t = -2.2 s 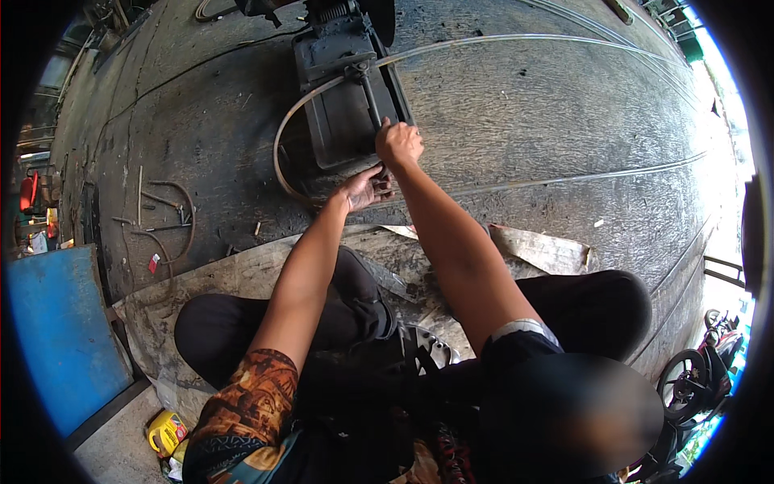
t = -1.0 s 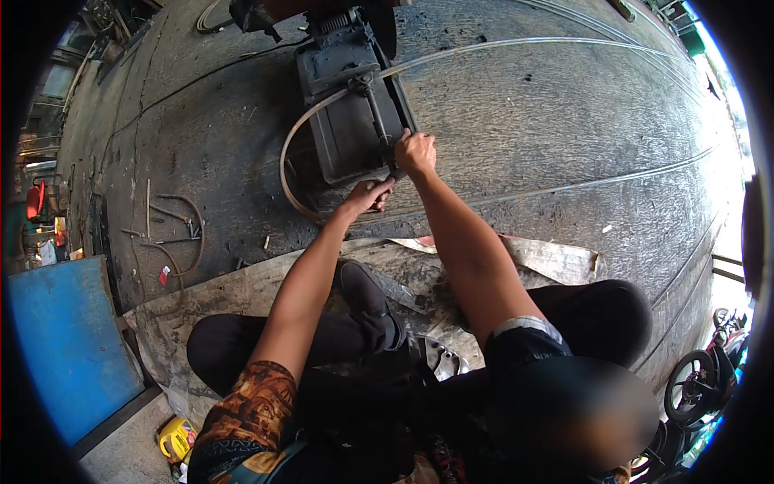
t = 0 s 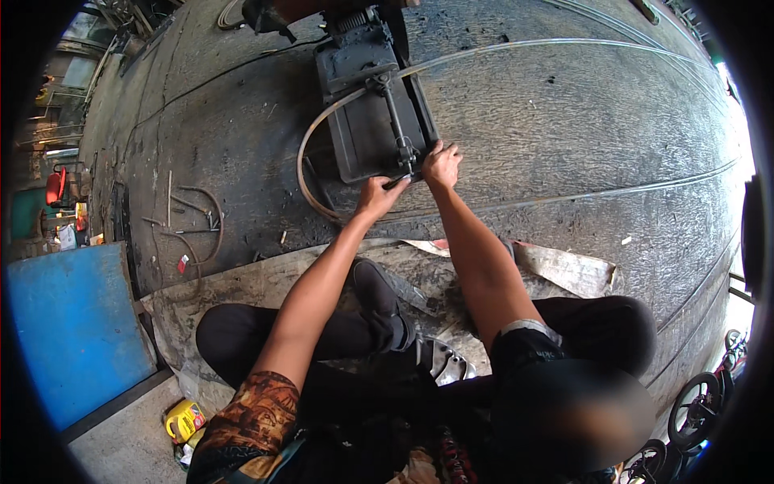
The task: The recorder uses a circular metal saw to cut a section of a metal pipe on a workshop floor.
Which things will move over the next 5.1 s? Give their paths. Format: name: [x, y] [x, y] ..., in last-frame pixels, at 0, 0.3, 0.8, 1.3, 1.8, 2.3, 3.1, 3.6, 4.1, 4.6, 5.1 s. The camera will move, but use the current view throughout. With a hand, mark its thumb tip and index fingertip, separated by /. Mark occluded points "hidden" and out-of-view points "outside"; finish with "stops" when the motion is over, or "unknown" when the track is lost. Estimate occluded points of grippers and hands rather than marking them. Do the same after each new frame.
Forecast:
red chop saw head: [345, 6] [345, 6] [345, 6] [345, 6] [345, 6] outside outside outside outside outside outside
metal vise T-handle: [402, 180] [407, 180] [411, 176] [408, 178] [417, 179] stops
left hand: [410, 179]/[397, 190] [409, 182]/[402, 200] [409, 178]/[406, 180] [411, 180]/[408, 179] [395, 196]/[372, 194] outside outside outside outside outside [305, 17]/[288, 15]
right hand: [442, 140]/[452, 147] [448, 139]/[451, 167] [446, 139]/[453, 167] [441, 140]/[451, 164] [447, 143]/[461, 158] outside outside outside outside outside [389, 17]/outside

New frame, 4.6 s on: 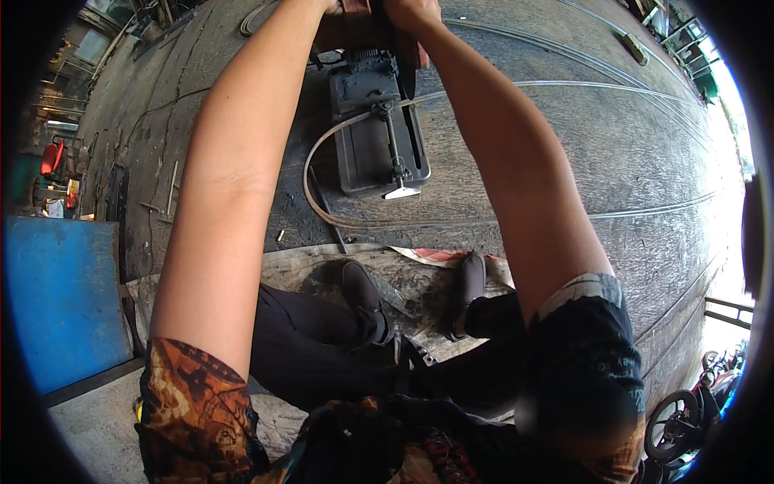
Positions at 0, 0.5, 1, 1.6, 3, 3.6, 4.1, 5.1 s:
left hand: outside [338, 49]/[321, 43] [351, 163]/[338, 137] [296, 144]/[284, 126] [54, 253]/[55, 245] [47, 174]/[47, 172] [53, 132]/[53, 132] [119, 145]/[118, 146]
right hand: outside [400, 59]/[419, 22] [385, 162]/[391, 137] [314, 133]/[318, 126] [53, 191]/[64, 182] [51, 127]/[56, 122] [64, 100]/[66, 99] [132, 135]/[133, 137]

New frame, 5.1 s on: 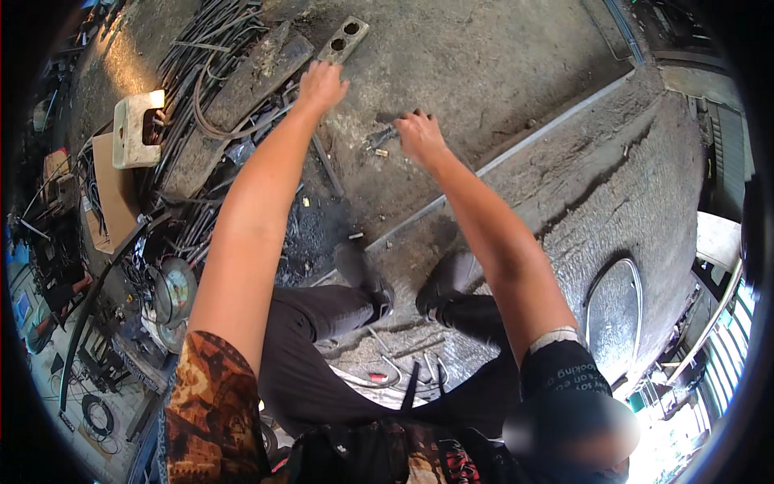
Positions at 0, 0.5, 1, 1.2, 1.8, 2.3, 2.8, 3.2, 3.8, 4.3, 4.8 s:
beige power strip: [340, 44] [346, 41] [383, 83] [390, 92] stops
dark plug with gray cord: [381, 137] [381, 137] [426, 92] [417, 86] [419, 80] [393, 95] [411, 91] [411, 90] [405, 96] hidden hidden
left hand: [348, 84]/[340, 72] [346, 58]/[330, 43] [369, 91]/[375, 74] [376, 104]/[383, 81] [386, 99]/[387, 77] [379, 105]/[384, 79] [375, 108]/[378, 82] [372, 101]/[378, 78] stops
right hand: [407, 136]/[401, 131] [399, 141]/[391, 132] [444, 103]/[440, 92] [439, 94]/[434, 83] [445, 82]/[434, 74] [421, 91]/[411, 85] [434, 87]/[428, 78] [432, 81]/[423, 76] [425, 89]/[416, 83] [418, 95]/[411, 89] [417, 96]/[411, 92]

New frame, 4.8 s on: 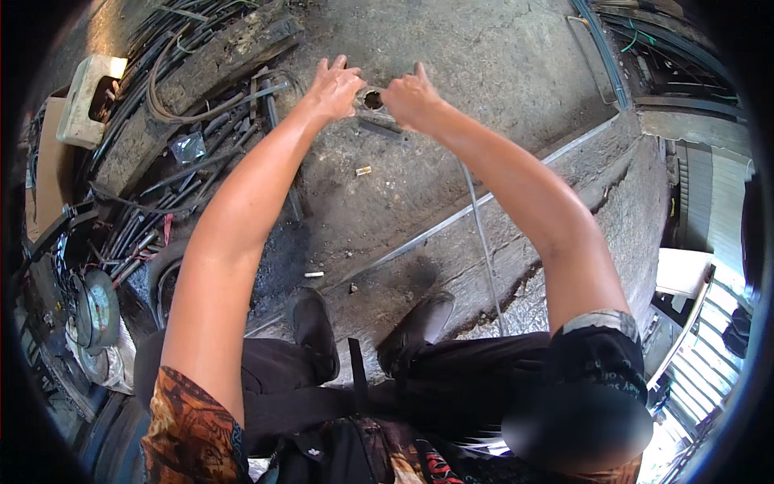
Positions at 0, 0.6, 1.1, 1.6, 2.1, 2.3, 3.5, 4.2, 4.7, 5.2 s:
left hand: [348, 111]/[363, 83] [356, 110]/[366, 87] [359, 111]/[367, 78] [389, 166]/[412, 57] unknown
right hand: [408, 111]/[401, 105] [405, 114]/[397, 106] [400, 108]/[399, 101] [495, 175]/[501, 114] unknown

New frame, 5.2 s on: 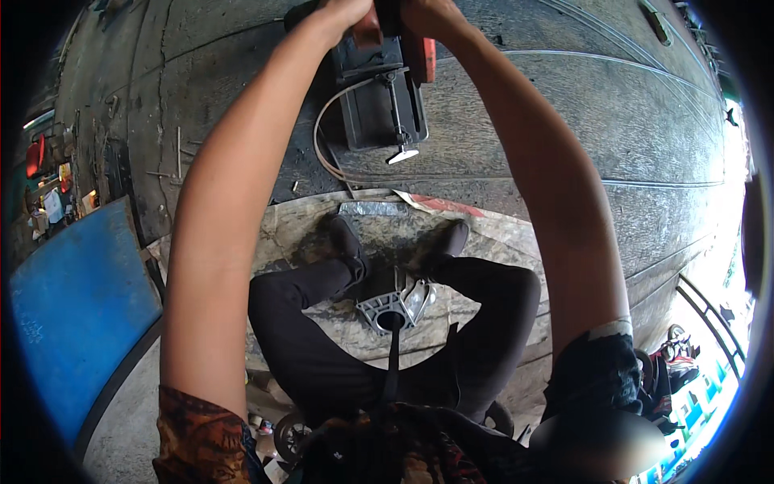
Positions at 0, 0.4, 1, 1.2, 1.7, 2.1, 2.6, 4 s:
red chop saw head: [389, 27] [383, 8] [381, 15] [376, 29] [383, 23] [391, 29] [369, 41] [379, 58]
left hand: outside outside outside outside/[364, 5] outside/[377, 3] [390, 11]/[387, 13] [379, 20]/[375, 24] [390, 73]/[388, 74]
right hand: outside outside outside [383, 3]/outside [387, 5]/outside [385, 10]/outside [382, 20]/outside [396, 56]/[414, 23]

